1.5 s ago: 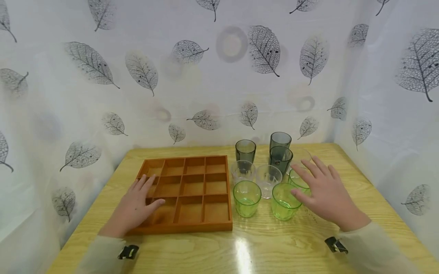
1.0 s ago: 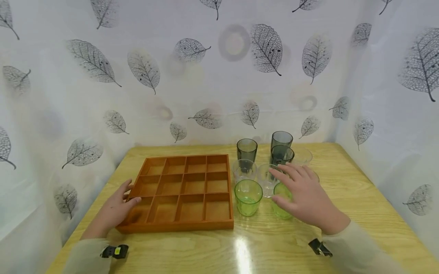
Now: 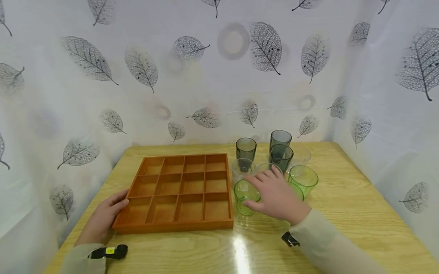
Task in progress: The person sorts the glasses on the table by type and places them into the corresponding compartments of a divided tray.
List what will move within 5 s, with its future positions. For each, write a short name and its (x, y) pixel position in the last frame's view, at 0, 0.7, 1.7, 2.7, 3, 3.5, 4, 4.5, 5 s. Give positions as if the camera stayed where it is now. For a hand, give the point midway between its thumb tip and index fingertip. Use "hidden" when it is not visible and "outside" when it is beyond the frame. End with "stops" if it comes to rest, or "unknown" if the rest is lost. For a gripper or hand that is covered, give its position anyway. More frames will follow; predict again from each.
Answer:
green glass: (246, 197) (246, 193) (203, 186) (127, 203) (127, 203) (133, 204) (135, 204) (136, 203) (139, 204)
right hand: (243, 190) (242, 188) (199, 179) (122, 198) (122, 201) (130, 202) (133, 202) (135, 200) (153, 188)

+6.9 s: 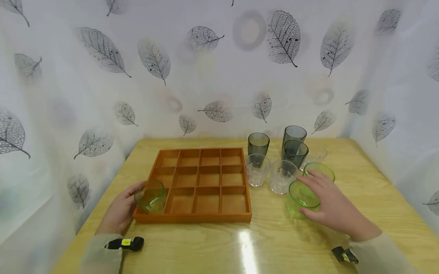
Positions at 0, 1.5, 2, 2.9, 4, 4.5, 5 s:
green glass: (303, 199) (223, 180) (192, 185) (180, 198) stops
right hand: (296, 193) (216, 175) (185, 180) (172, 197) (205, 177) (260, 168) (309, 166)

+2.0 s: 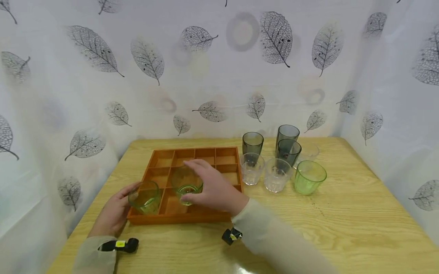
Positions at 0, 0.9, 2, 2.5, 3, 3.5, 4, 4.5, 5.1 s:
green glass: (187, 185) (175, 198) stops
green glass: (309, 177) (309, 177) (309, 177) (309, 177) (309, 177) (310, 177) (309, 177) (313, 175) (301, 172)
right hand: (180, 180) (167, 197) (200, 177) (254, 167) (302, 164) (307, 167) (306, 168) (311, 165) (295, 164)

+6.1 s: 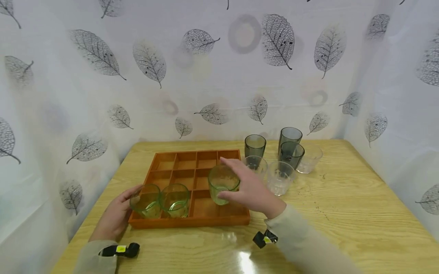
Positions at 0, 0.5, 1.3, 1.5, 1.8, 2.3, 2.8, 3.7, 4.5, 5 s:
green glass: (224, 185) (203, 196) (203, 200) stops
right hand: (218, 176) (197, 190) (198, 197) unknown

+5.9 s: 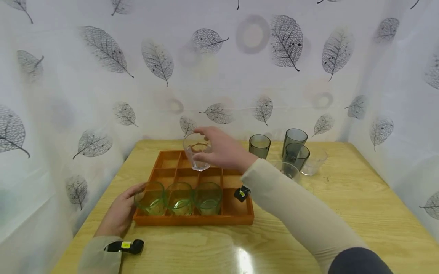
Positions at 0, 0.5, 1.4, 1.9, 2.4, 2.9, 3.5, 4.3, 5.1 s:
clear glass: (198, 152) (162, 157) (160, 176) stops
clear glass: (289, 172) (289, 172) (289, 172) (289, 172) (289, 172) (289, 172) (289, 172) (285, 177) (284, 181)
right hand: (192, 144) (154, 151) (156, 172) (157, 169) (165, 159) (190, 154) (229, 160) (276, 171) (275, 176)

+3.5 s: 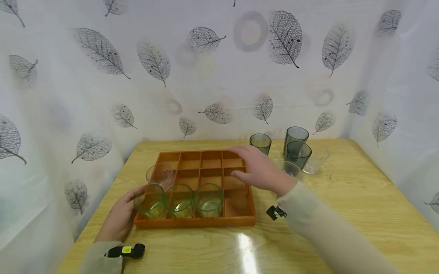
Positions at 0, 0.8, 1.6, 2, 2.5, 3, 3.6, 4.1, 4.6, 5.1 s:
clear glass: (288, 170) (285, 179) (285, 183) (285, 182) (284, 180) (262, 170) (228, 159) (196, 162) (183, 167) (183, 173)
right hand: (229, 161) (277, 170) (276, 175) (278, 176) (274, 174) (251, 163) (216, 152) (187, 155) (174, 160) (173, 167)

